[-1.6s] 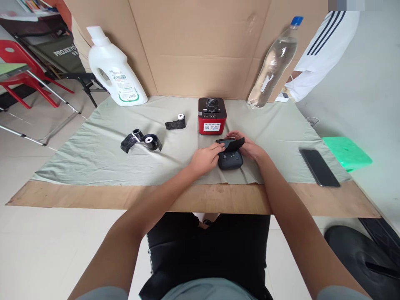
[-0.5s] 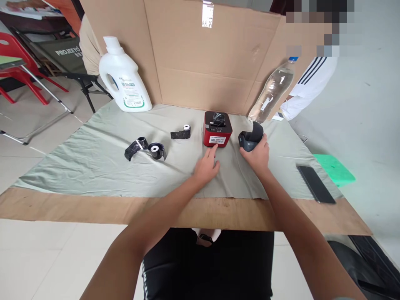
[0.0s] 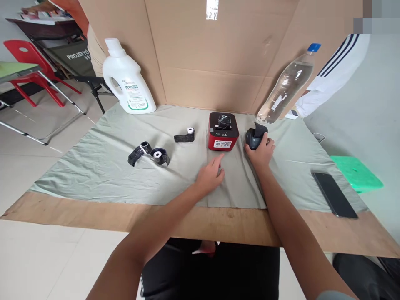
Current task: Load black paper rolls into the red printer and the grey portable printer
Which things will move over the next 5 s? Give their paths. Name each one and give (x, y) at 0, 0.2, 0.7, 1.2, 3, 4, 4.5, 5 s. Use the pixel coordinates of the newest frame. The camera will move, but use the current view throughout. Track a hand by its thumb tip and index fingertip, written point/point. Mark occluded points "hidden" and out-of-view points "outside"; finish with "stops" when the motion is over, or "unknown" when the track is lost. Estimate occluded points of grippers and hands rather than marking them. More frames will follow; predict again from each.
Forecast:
red printer with black lid: (223, 132) (223, 132) (223, 132) (223, 132) (226, 153) (229, 159) stops
left hand: (221, 170)/(223, 155) (221, 170)/(223, 157) (221, 172)/(223, 160) (220, 170)/(222, 159) (214, 172)/(210, 151) (215, 174)/(218, 160) (224, 176)/(223, 161) (223, 174)/(223, 162)
right hand: (247, 146)/(266, 133) (247, 147)/(269, 133) (247, 146)/(266, 134) (247, 147)/(266, 134) (229, 172)/(245, 142) (232, 177)/(241, 156) (233, 177)/(243, 152) (234, 174)/(239, 150)

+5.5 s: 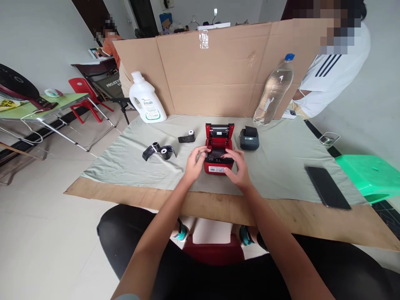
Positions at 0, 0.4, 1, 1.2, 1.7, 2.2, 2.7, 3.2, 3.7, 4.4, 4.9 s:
black paper roll: (217, 153) (218, 149) (208, 142) (186, 147) (166, 154) (168, 152) (175, 148) (174, 147) (183, 154) (178, 148) (183, 152)
black paper roll: (165, 153) (165, 153) (165, 153) (165, 153) (165, 153) (165, 153) (165, 153) (165, 153) (165, 153) (163, 148) (170, 144)
left hand: (203, 151)/(207, 146) (217, 150)/(221, 152) (205, 148)/(215, 140) (188, 152)/(192, 144) (171, 153)/(174, 151) (176, 156)/(173, 149) (176, 152)/(176, 146) (176, 152)/(175, 146) (158, 147)/(158, 147) (168, 149)/(163, 147) (183, 149)/(179, 144)
right hand: (223, 167)/(224, 150) (229, 165)/(229, 150) (232, 163)/(235, 149) (228, 166)/(230, 154) (174, 145)/(175, 149) (171, 154)/(177, 153) (178, 151)/(175, 145) (175, 148)/(177, 144) (186, 156)/(179, 149) (172, 147)/(168, 144) (174, 140)/(176, 141)

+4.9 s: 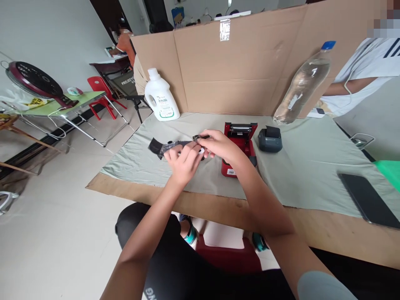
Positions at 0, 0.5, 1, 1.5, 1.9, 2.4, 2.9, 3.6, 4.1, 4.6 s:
red printer with black lid: (239, 151) (239, 151) (239, 151) (239, 155) (239, 156) (239, 156) (239, 156) (239, 156) (238, 130) (237, 130)
black paper roll: (191, 146) (235, 142) (234, 150) (237, 154) (240, 154) hidden hidden hidden hidden hidden
left hand: (203, 151)/(199, 146) (227, 146)/(227, 145) (236, 149)/(234, 143) (231, 159)/(233, 153) (234, 161)/(234, 162) (235, 160)/(236, 161) (227, 150)/(224, 141) (225, 152)/(226, 141) (229, 124)/(231, 114) (235, 147)/(227, 133)
right hand: (195, 141)/(196, 142) (241, 142)/(229, 133) (238, 151)/(236, 150) (237, 152)/(237, 152) (249, 131)/(244, 137) unknown

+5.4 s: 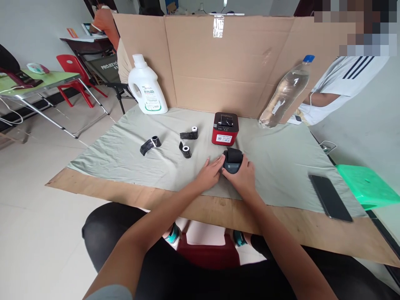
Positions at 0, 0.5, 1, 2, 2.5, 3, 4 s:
grey portable printer: (233, 162) (234, 166) (234, 168) (238, 167) (238, 170) (237, 178) (236, 175)
left hand: (218, 171)/(226, 156) (217, 170)/(224, 159) (215, 169)/(225, 160) (215, 165)/(225, 159) (221, 171)/(226, 151) (220, 173)/(232, 159) (221, 174)/(236, 163)
right hand: (224, 168)/(242, 154) (228, 164)/(239, 151) (235, 159)/(244, 150) (239, 159)/(244, 151) (247, 158)/(248, 155) (252, 161)/(248, 158) (246, 157)/(242, 148)

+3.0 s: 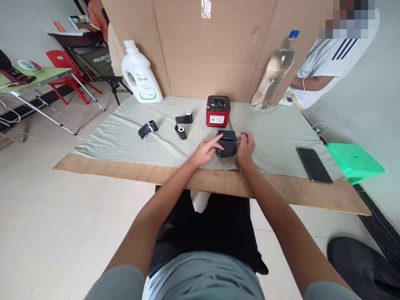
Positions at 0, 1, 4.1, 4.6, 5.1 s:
right hand: (243, 136)/(239, 135) (236, 131)/(234, 126) (230, 140)/(227, 139) (228, 138)/(227, 139) (233, 136)/(227, 137)

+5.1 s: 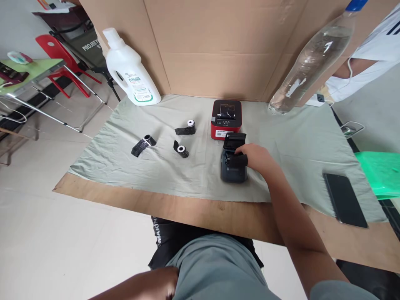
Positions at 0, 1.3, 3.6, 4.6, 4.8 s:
red printer with black lid: (226, 119) (226, 119) (226, 118) (231, 111) (231, 111)
black paper roll: (236, 159) (218, 152) (191, 141) stops
left hand: outside (218, 158)/(214, 149) (220, 119)/(222, 113) (222, 132)/(225, 128) (227, 148)/(232, 140)
right hand: (243, 158)/(236, 156) (221, 153)/(218, 152) (229, 127)/(230, 115) (245, 130)/(241, 128) (239, 148)/(238, 138)

